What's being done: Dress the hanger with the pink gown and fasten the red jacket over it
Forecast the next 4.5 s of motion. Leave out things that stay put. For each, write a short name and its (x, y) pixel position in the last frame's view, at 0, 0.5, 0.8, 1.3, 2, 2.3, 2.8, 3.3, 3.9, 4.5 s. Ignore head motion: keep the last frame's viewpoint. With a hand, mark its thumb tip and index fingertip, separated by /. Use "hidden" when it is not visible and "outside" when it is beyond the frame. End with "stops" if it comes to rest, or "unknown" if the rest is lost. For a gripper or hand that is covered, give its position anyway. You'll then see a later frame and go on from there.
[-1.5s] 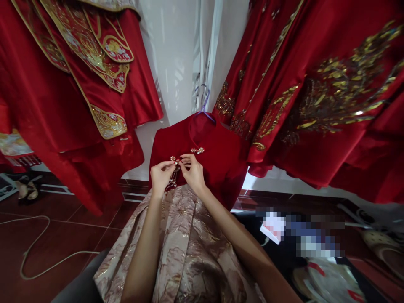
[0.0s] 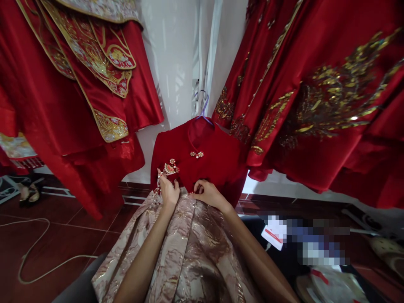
left hand: (175, 182)/(162, 171) (169, 188)/(165, 180) (186, 204)/(183, 191) (183, 199)/(181, 193) (183, 201)/(181, 193) (182, 200)/(180, 193) (182, 199)/(181, 195) (161, 199)/(155, 194) (183, 201)/(183, 195) (184, 201)/(182, 199)
right hand: (191, 196)/(195, 193) (201, 191)/(206, 185) (206, 195)/(207, 191) (194, 198)/(183, 192) (188, 196)/(180, 181) (186, 196)/(178, 183) (186, 195)/(178, 188) (204, 193)/(201, 193) (189, 197)/(188, 192) (189, 199)/(188, 196)

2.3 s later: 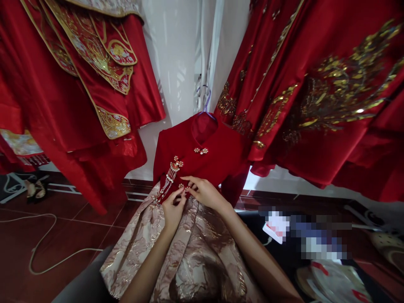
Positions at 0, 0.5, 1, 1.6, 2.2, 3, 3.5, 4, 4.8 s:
left hand: (185, 195)/(183, 187) (185, 194)/(184, 189) (165, 193)/(158, 189) (186, 196)/(186, 190) (187, 196)/(185, 194) (181, 164)/(183, 164) (203, 155)/(202, 152) (205, 154)/(207, 152) (205, 150)/(208, 153)
right hand: (189, 190)/(181, 178) (189, 190)/(181, 183) (207, 187)/(204, 187) (192, 192)/(191, 187) (192, 193)/(191, 191) (202, 194)/(201, 189) (214, 202)/(211, 197) (222, 197)/(217, 191) (220, 163)/(218, 159)

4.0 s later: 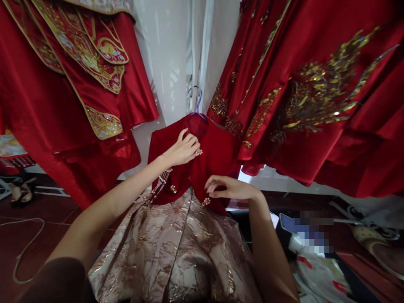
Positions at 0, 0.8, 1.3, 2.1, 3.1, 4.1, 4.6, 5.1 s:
red velvet jacket: (194, 161) (194, 161) (193, 159) (194, 161) (192, 144) (187, 158) stops
pink brocade gown: (183, 246) (183, 246) (183, 246) (183, 246) (183, 246) (179, 225) (179, 224) (180, 228)
left hand: (196, 154)/(198, 152) (196, 150)/(199, 153) (195, 148)/(193, 150) (194, 150)/(197, 150) (154, 132)/(152, 130) (165, 133)/(166, 134) (153, 155)/(153, 157) (194, 157)/(193, 159)
right hand: (212, 197)/(207, 191) (209, 162)/(208, 159) (201, 144)/(203, 139) (204, 161)/(204, 153) (211, 132)/(224, 131) (231, 134)/(230, 135) (245, 149)/(246, 149) (246, 158)/(247, 159)

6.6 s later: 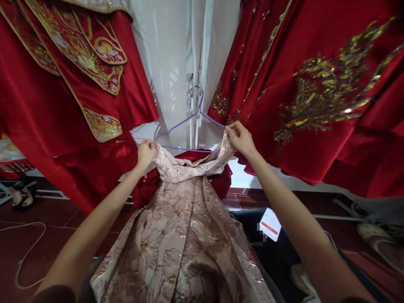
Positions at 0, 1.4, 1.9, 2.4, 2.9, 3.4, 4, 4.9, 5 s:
red velvet jacket: (191, 159) (151, 180) (150, 156) (173, 148) (177, 152) (183, 148) (192, 151) (195, 161) (195, 161)
pink brocade gown: (183, 231) (182, 230) (182, 230) (184, 229) (182, 248) stops
purple wire hanger: (197, 124) (197, 123) (197, 122) (199, 123) (198, 111) stops
left hand: (153, 144)/(157, 145) (150, 176)/(150, 170) (160, 115)/(159, 117) (184, 132)/(181, 132) (179, 136)/(175, 138) (178, 139)/(175, 139) (176, 144)/(173, 141) (193, 160)/(190, 159) (194, 160)/(192, 158)
right hand: (227, 129)/(228, 132) (226, 129)/(228, 132) (225, 132)/(225, 135) (221, 129)/(228, 136) (205, 134)/(211, 132) (246, 141)/(249, 138) (199, 143)/(204, 141) (201, 157)/(199, 152) (201, 157)/(198, 152)

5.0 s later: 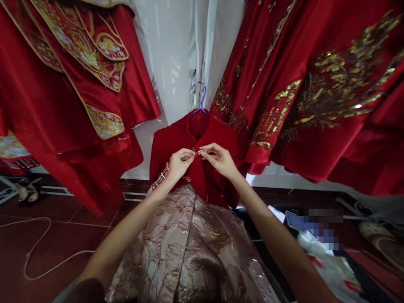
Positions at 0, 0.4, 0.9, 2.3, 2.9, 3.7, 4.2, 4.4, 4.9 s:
left hand: (196, 158)/(194, 156) (197, 157)/(198, 155) (200, 157)/(200, 157) (171, 165)/(169, 162) (174, 166)/(172, 161) (174, 166)/(173, 163) (182, 184)/(178, 174) (184, 188)/(177, 173) (170, 184)/(154, 170)
right hand: (203, 154)/(201, 150) (203, 153)/(200, 149) (203, 155)/(201, 144) (203, 183)/(198, 174) (177, 163)/(178, 159) (177, 162)/(176, 160) (200, 182)/(196, 181) (199, 185)/(195, 181) (197, 185)/(193, 180)

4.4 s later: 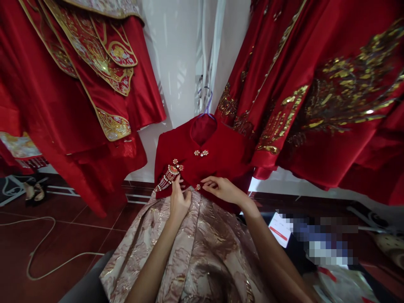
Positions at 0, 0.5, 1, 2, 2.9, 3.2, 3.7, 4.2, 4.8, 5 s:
left hand: (189, 191)/(182, 175) (175, 186)/(160, 172) (174, 186)/(170, 170) (190, 193)/(187, 192) (189, 194)/(190, 188) (190, 194)/(191, 190) (188, 194)/(186, 189) (192, 193)/(192, 189) (193, 194)/(191, 193) (187, 182)/(186, 182)
right hand: (204, 188)/(201, 184) (202, 189)/(199, 183) (196, 195)/(200, 190) (196, 193)/(195, 189) (194, 189)/(186, 180) (195, 189)/(187, 181) (204, 181)/(197, 175) (200, 187)/(197, 182) (196, 193)/(194, 191) (200, 193)/(197, 190)

